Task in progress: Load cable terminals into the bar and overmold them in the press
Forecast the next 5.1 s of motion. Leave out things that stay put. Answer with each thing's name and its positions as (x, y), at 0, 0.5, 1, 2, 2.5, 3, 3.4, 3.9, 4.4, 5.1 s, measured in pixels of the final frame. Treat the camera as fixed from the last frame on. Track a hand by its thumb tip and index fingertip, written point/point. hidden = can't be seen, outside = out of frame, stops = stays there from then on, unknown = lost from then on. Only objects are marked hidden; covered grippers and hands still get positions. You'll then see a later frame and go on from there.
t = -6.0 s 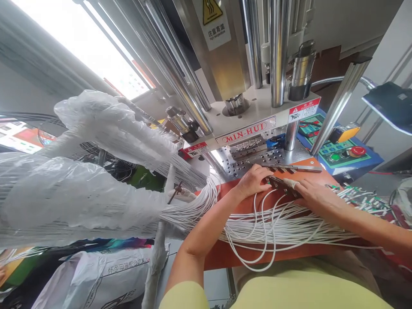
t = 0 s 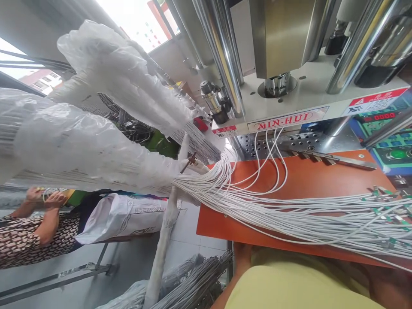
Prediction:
metal terminal holder bar: (335, 160) (335, 160) (335, 160) (335, 160) (335, 160) (335, 160) (335, 160) (327, 156) (321, 161) (313, 168)
small bunch of white cables: hidden hidden hidden hidden hidden (301, 235) (313, 230) (297, 217) (290, 214) (291, 219)

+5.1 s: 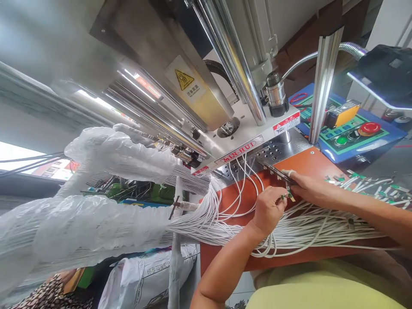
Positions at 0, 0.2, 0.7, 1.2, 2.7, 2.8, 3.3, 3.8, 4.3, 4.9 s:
small bunch of white cables: (272, 232) (272, 232) (271, 231) (269, 218) (269, 218) (270, 219) (268, 210) stops
left hand: (283, 198)/(291, 194) (282, 198)/(291, 196) (283, 195)/(289, 193) (271, 181)/(272, 177) (277, 186)/(280, 185) (277, 185)/(280, 185) (262, 181)/(265, 175) (268, 178)/(262, 176) (275, 181)/(277, 183) (275, 180)/(273, 177)
right hand: (293, 188)/(291, 187) (293, 188)/(292, 186) (294, 188)/(286, 182) (286, 190)/(281, 177) (287, 190)/(281, 174) (287, 191)/(282, 175) stops

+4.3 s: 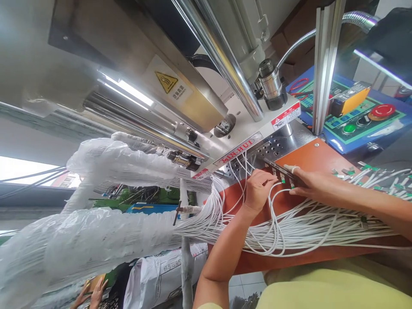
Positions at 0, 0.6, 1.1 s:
left hand: (277, 179)/(280, 181) (277, 178)/(276, 174) (268, 184)/(264, 185)

